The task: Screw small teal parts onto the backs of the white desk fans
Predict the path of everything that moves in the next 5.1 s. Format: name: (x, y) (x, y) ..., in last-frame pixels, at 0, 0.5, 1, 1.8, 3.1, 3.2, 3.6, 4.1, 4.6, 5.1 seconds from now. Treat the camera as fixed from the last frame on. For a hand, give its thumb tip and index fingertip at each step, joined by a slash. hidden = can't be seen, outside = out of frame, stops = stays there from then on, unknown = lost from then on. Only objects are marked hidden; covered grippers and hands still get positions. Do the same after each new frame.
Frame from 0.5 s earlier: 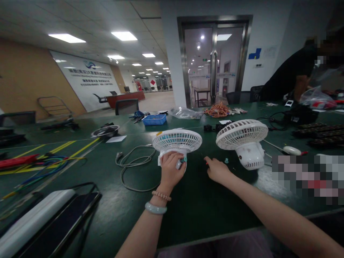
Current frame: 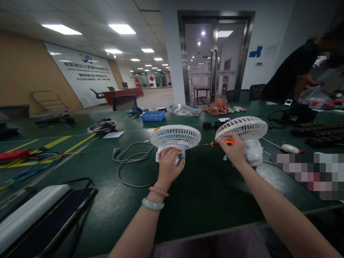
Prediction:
orange and black screwdriver: (216, 143) (208, 150) (208, 151) (207, 150) (205, 148) (205, 148) (203, 149) (204, 148) (204, 149) (205, 153)
right hand: (220, 141)/(223, 139) (215, 144)/(220, 143) (214, 145)/(219, 144) (212, 146)/(218, 141) (218, 141)/(215, 143) (218, 141)/(214, 142) (216, 141)/(212, 145) (213, 145)/(213, 144) (215, 144)/(212, 137) (218, 146)/(214, 138)

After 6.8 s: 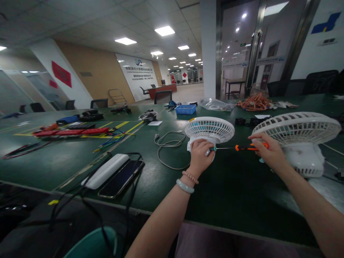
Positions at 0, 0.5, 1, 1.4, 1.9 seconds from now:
right hand: (253, 142)/(250, 139) (252, 145)/(250, 134) (258, 139)/(248, 136) (263, 137)/(249, 137) (265, 134)/(255, 137)

